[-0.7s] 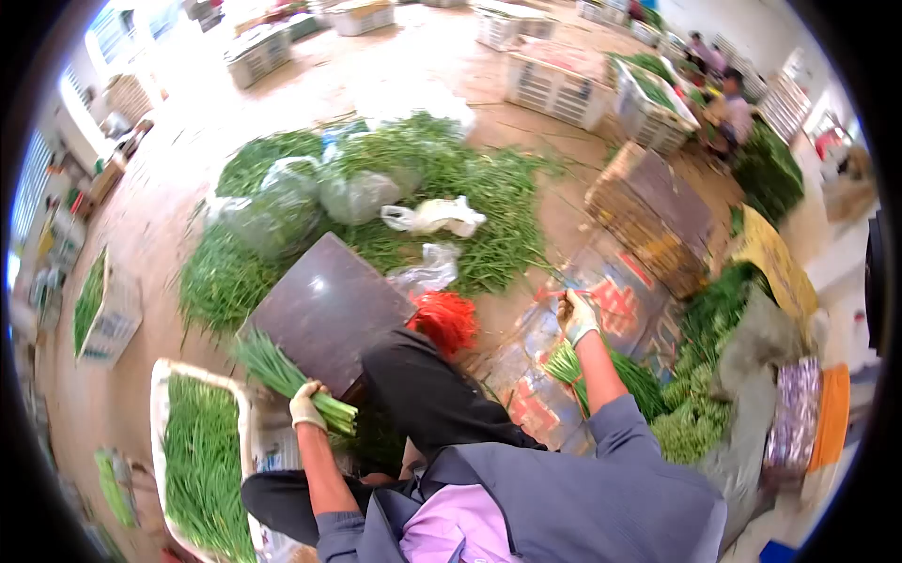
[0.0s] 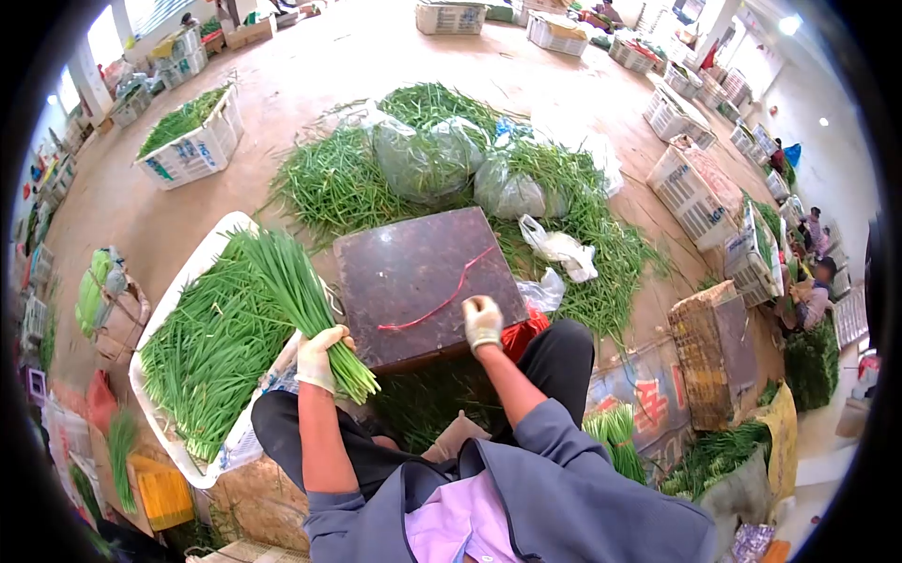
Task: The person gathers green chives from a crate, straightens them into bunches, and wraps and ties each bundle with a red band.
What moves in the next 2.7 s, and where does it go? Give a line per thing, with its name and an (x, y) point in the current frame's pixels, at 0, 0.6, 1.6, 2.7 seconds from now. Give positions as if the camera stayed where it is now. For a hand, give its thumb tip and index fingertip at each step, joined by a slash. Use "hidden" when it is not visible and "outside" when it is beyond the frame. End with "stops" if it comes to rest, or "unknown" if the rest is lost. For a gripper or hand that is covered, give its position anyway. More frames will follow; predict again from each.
bunch of green chives: (307, 310) (321, 291) (424, 264) (379, 287)
left hand: (336, 329)/(338, 326) (357, 321)/(352, 317) (445, 302)/(412, 290) (182, 400)/(174, 398)
right hand: (466, 300)/(471, 300) (439, 303)/(439, 288) (457, 296)/(466, 274) (377, 338)/(366, 317)

